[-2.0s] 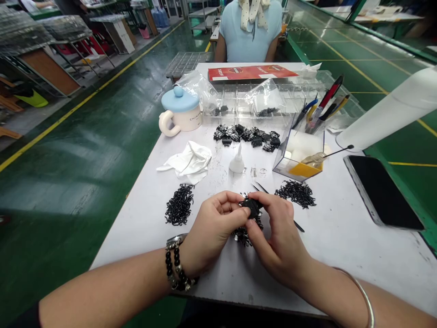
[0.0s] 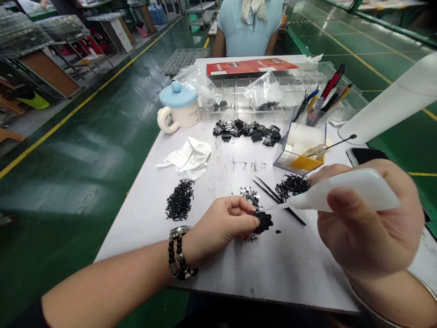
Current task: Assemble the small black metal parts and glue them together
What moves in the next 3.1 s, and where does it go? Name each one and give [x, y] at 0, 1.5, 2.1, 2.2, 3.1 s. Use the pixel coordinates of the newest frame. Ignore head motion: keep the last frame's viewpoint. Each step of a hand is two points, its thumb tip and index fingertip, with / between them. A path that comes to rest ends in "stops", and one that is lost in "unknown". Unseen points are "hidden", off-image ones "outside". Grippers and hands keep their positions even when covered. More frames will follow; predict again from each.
white glue bottle: [345, 193] [349, 203] [241, 153] [236, 154] [236, 154]
thin black applicator stick: [339, 143] [339, 143] hidden hidden [366, 157]
right hand: [331, 188]/[343, 201] [333, 198]/[341, 208] [242, 160]/[246, 148] [240, 161]/[241, 142] [390, 145]/[424, 118]

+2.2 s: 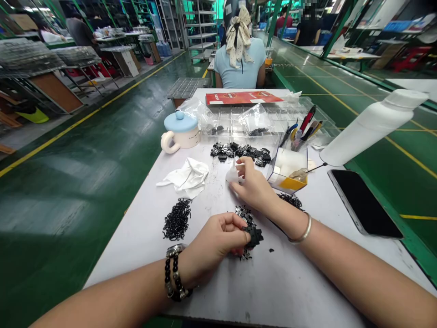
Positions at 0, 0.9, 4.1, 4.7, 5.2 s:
thin black applicator stick: hidden [333, 183] [316, 166] stops
right hand: [236, 181]/[236, 165] [345, 175]/[363, 158] unknown

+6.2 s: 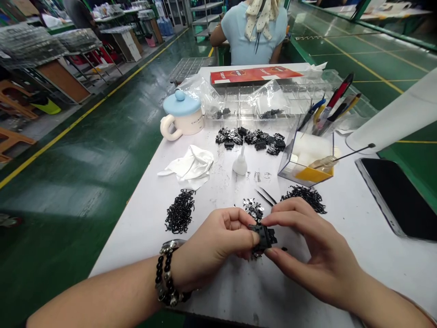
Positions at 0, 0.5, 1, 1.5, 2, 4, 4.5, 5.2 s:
black metal assembly: [264, 238] [265, 236] [267, 239] [277, 252] [280, 229] hidden hidden hidden
left hand: [266, 241]/[256, 231] [270, 238]/[257, 231] [263, 249]/[274, 232] [264, 259]/[285, 243] [268, 234]/[270, 243] [263, 249]/[274, 221] [262, 250]/[271, 226] [250, 220]/[246, 199]
right hand: [268, 243]/[264, 226] [270, 243]/[265, 225] [287, 248]/[278, 244] [297, 263]/[288, 266] [286, 232]/[279, 228] [309, 161]/[308, 155] [251, 134]/[258, 128] [261, 224]/[270, 216]

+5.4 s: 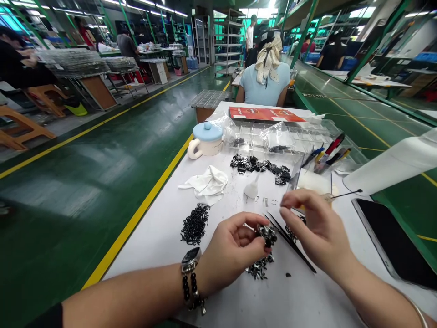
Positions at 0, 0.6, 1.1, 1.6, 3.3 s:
white glue bottle: [251, 189] [251, 189] [251, 189] hidden [375, 264]
black and silver metal assembly: [267, 236] [286, 295] [283, 284] [278, 256] [278, 252]
left hand: [269, 246]/[272, 230] [282, 310]/[302, 284] [282, 299]/[286, 275] [284, 263]/[283, 249] [282, 266]/[276, 244]
right hand: [282, 212]/[285, 209] [214, 222]/[211, 223] [231, 214]/[233, 215] [246, 207]/[252, 211] [364, 260]/[358, 258]

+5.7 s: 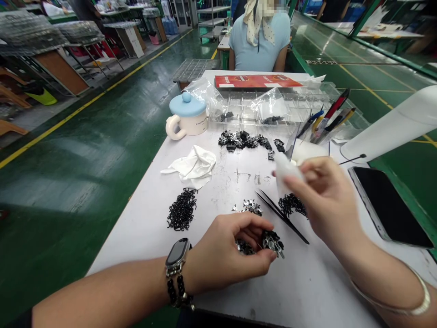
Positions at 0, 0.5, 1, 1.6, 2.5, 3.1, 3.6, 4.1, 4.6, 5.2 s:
white glue bottle: [289, 175] [246, 165] [244, 161] stops
black and silver metal assembly: [272, 242] [286, 281] [291, 317] [281, 266] [280, 263] [280, 258] [278, 254] [279, 256] [281, 259] [274, 245]
tiny metal clip: hidden hidden hidden hidden [278, 219] hidden hidden hidden [281, 218] [283, 244]
left hand: [276, 257]/[274, 233] [293, 312]/[298, 263] outside/[314, 325] [289, 297]/[287, 253] [277, 295]/[292, 247] [278, 286]/[282, 243] [277, 281]/[279, 240] [278, 283]/[279, 242] [279, 284]/[288, 244] [277, 261]/[283, 230]
right hand: [288, 176]/[302, 173] [241, 176]/[240, 167] [240, 201]/[235, 204] [270, 203]/[267, 203] [289, 227]/[283, 224] [295, 223]/[278, 220] [293, 227]/[277, 220] [289, 225]/[280, 220] [286, 219]/[287, 219] [280, 244]/[280, 241]

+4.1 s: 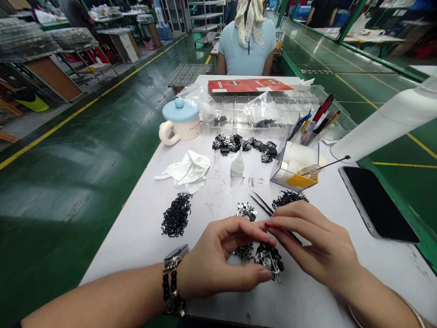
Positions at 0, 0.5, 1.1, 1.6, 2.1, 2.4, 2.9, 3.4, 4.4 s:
black and silver metal assembly: [269, 260] [271, 262] [265, 248] stops
tiny metal clip: hidden [273, 221] [274, 247] [269, 239] [271, 242] stops
left hand: [268, 286]/[269, 245] [270, 288]/[277, 246] [268, 264]/[272, 233] [263, 258]/[267, 235] [266, 260]/[267, 234] [265, 257]/[267, 233] [264, 258]/[266, 235] [268, 259]/[270, 236] [267, 258]/[274, 236]
right hand: [280, 228]/[270, 223] [277, 222]/[278, 222] [271, 246]/[271, 244] [274, 240]/[271, 242] [279, 245]/[274, 247] [281, 247]/[272, 245] [282, 251]/[272, 247] [283, 248]/[273, 249] [282, 248]/[273, 251]

